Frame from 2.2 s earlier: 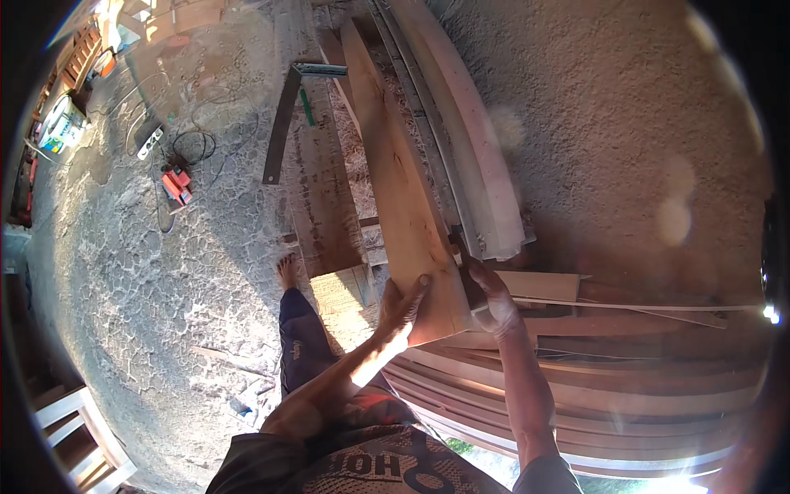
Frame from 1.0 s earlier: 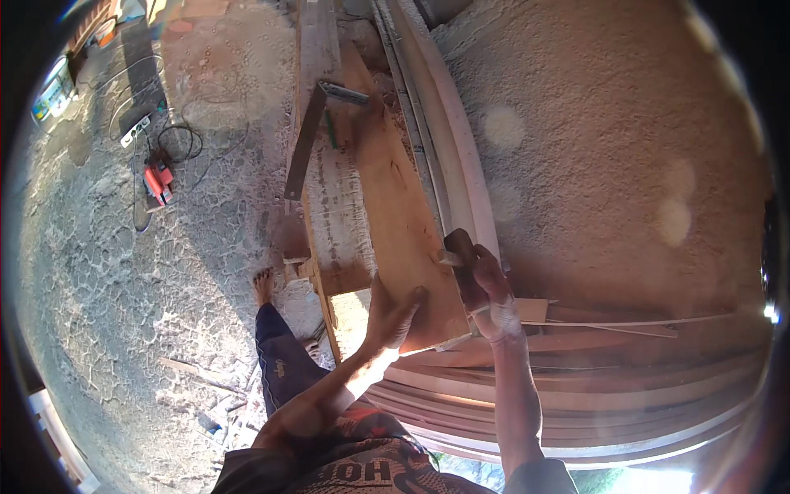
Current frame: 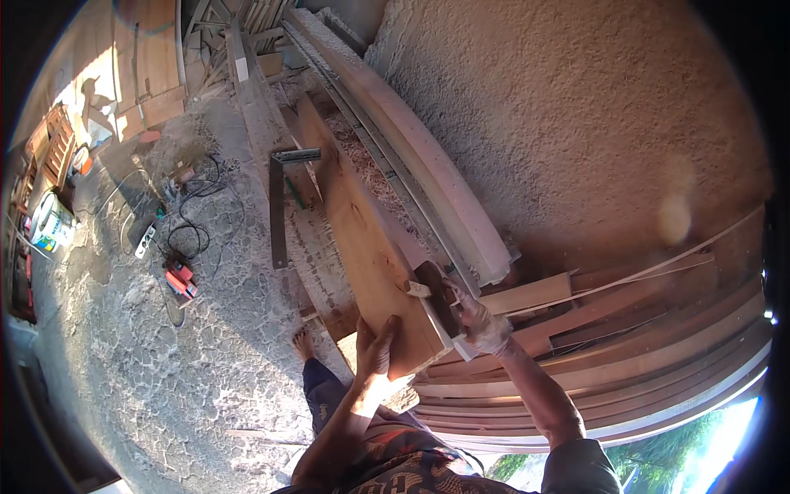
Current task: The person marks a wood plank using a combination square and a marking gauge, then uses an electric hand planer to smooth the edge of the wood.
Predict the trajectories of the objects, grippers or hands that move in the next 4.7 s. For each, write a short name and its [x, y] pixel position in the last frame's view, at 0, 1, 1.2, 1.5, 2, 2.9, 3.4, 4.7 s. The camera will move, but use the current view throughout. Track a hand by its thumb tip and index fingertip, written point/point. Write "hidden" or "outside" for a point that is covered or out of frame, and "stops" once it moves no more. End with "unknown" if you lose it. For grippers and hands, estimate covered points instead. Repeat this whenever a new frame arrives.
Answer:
wooden marking gauge: [438, 296] [435, 268] [436, 263] [438, 263] [435, 264] [456, 230] [436, 254] [480, 249]
left hand: [395, 319]/[384, 304] [404, 321]/[391, 307] [413, 318]/[393, 301] [424, 312]/[395, 296] [425, 312]/[392, 295] [413, 313]/[389, 292] [426, 309]/[389, 289] [408, 321]/[389, 298]
right hand: [444, 335]/[444, 279] [461, 247]/[434, 256] [459, 239]/[434, 248] [441, 251]/[425, 255] [436, 257]/[424, 254] [452, 235]/[458, 203] [435, 251]/[425, 246] [492, 245]/[479, 234]

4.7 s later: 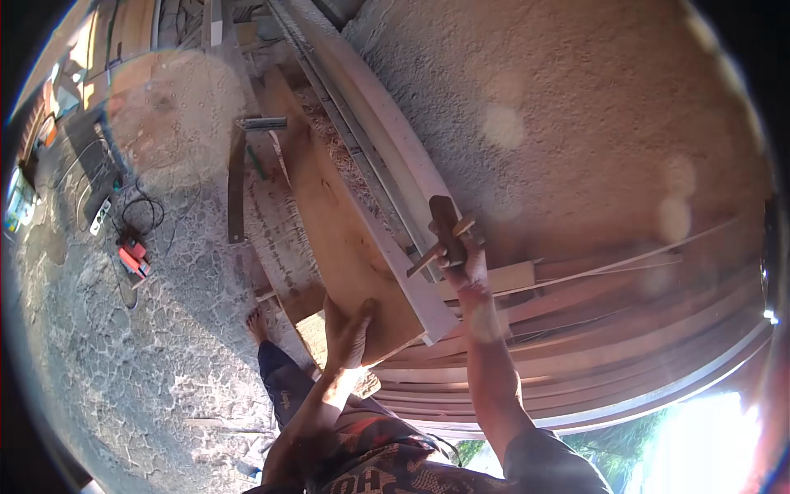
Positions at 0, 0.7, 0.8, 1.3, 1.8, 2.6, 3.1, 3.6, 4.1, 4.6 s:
wide knotty wood plank: [336, 222] [343, 228] [338, 227] [337, 231] [339, 218] [342, 212] [348, 222] [363, 202] [384, 196] [367, 197]
wooden marking gauge: [447, 232] [406, 253] [399, 248] [398, 241] [416, 206] [402, 174] [395, 178] [381, 158] [405, 90] [390, 91]
left hand: [373, 303]/[351, 279] [386, 298]/[358, 277] [382, 299]/[354, 276] [390, 294]/[346, 275] [393, 273]/[361, 253] [381, 245]/[368, 232] [358, 246]/[367, 239] [344, 212]/[368, 204] [347, 218]/[365, 214] [350, 221]/[366, 212]
right hand: [460, 230]/[446, 218] [411, 246]/[401, 240] [402, 244]/[389, 239] [399, 238]/[391, 232] [415, 203]/[408, 207] [400, 176]/[388, 181] [378, 171]/[364, 184] [367, 140]/[356, 147] [373, 114]/[385, 92] [387, 115]/[406, 77]

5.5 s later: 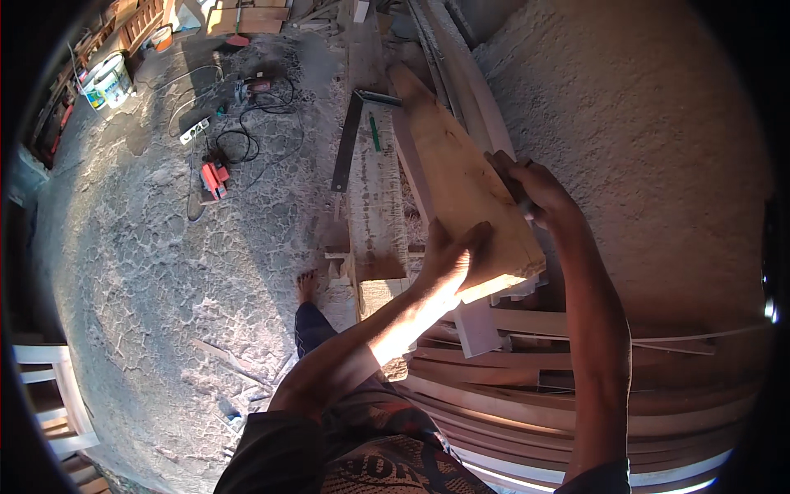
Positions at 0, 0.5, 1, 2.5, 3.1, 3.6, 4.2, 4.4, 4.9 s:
wide knotty wood plank: [457, 179] [449, 175] [447, 178] [441, 177] [455, 166] [464, 168] [488, 170] stops
wooden marking gauge: [510, 182] [505, 186] [503, 191] [500, 202] [497, 175] [491, 170] [492, 159] [493, 160] [506, 116]
left hand: [485, 226]/[475, 210] [463, 232]/[455, 216] [460, 243]/[452, 226] [476, 247]/[452, 227] [463, 203]/[460, 201] [460, 204]/[462, 200] [467, 201]/[478, 184] [468, 203]/[479, 186] [463, 195]/[476, 183]
right hand: [503, 156]/[496, 177] [512, 173]/[502, 175] [522, 178]/[516, 177] [498, 193]/[483, 189] [487, 149]/[475, 162] [485, 151]/[471, 160] [486, 132]/[473, 139] [486, 135]/[473, 139] [514, 128]/[529, 91]

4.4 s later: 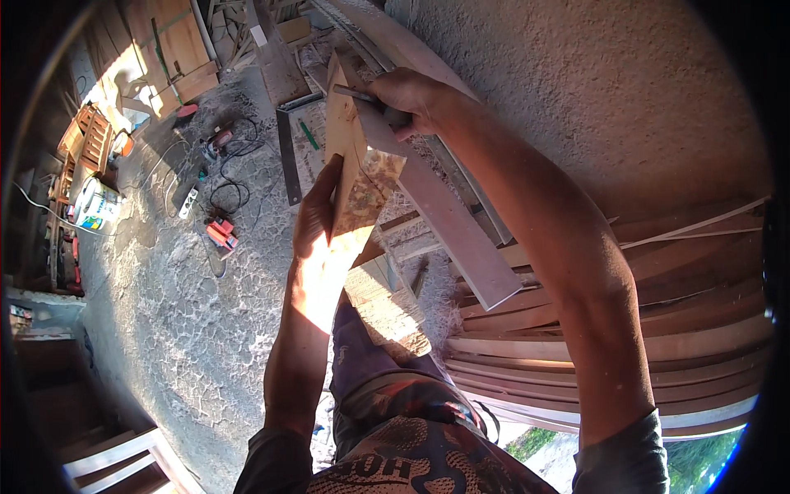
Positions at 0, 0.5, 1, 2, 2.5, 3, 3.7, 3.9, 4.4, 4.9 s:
wide knotty wood plank: [353, 130] [343, 133] [340, 135] [344, 144] [343, 141] [344, 135] [358, 131] [382, 137] [426, 173] [419, 153]
wooden marking gauge: [386, 109] [368, 61] [395, 33] [392, 103] [388, 103] [378, 100] [391, 102] [409, 117] [538, 205] [534, 240]
left hand: [340, 174]/[356, 148] [328, 171]/[350, 147] [326, 170]/[356, 152] [331, 159]/[363, 152] [328, 158]/[354, 146] [310, 161]/[345, 154] [325, 163]/[360, 156] [360, 172]/[392, 165] [459, 250]/[460, 251] [459, 301]/[465, 298]
right hand: [358, 92]/[358, 100] [386, 66]/[372, 23] [394, 47]/[398, 25] [369, 93]/[369, 101] [361, 87]/[357, 95] [352, 82]/[349, 90] [357, 72]/[359, 89] [382, 84]/[384, 94] [538, 227]/[553, 186] [535, 252]/[553, 224]

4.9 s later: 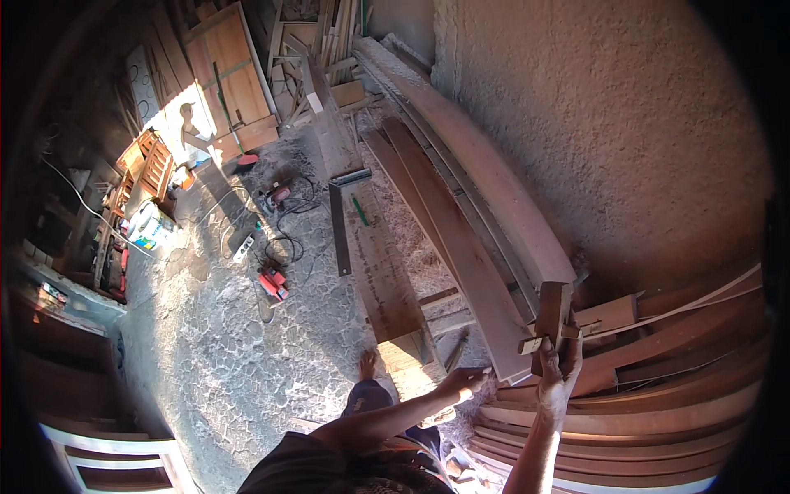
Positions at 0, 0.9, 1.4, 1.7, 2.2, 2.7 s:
wooden marking gauge: [549, 327] [264, 221] [307, 153] [317, 121] [348, 118] [341, 112]
shorter reddish wood plank: [310, 88] [310, 88] [310, 88] [310, 88] [320, 90] [328, 95]
left hand: [486, 375]/[493, 372] [264, 249]/[269, 249] [278, 168]/[284, 164] [299, 108]/[293, 115] [331, 104]/[318, 103] [314, 113]/[320, 116]
right hand: [549, 339]/[568, 312] [260, 239]/[271, 215] [298, 157]/[306, 159] [309, 124]/[317, 129] [339, 118]/[357, 118] [341, 109]/[342, 115]

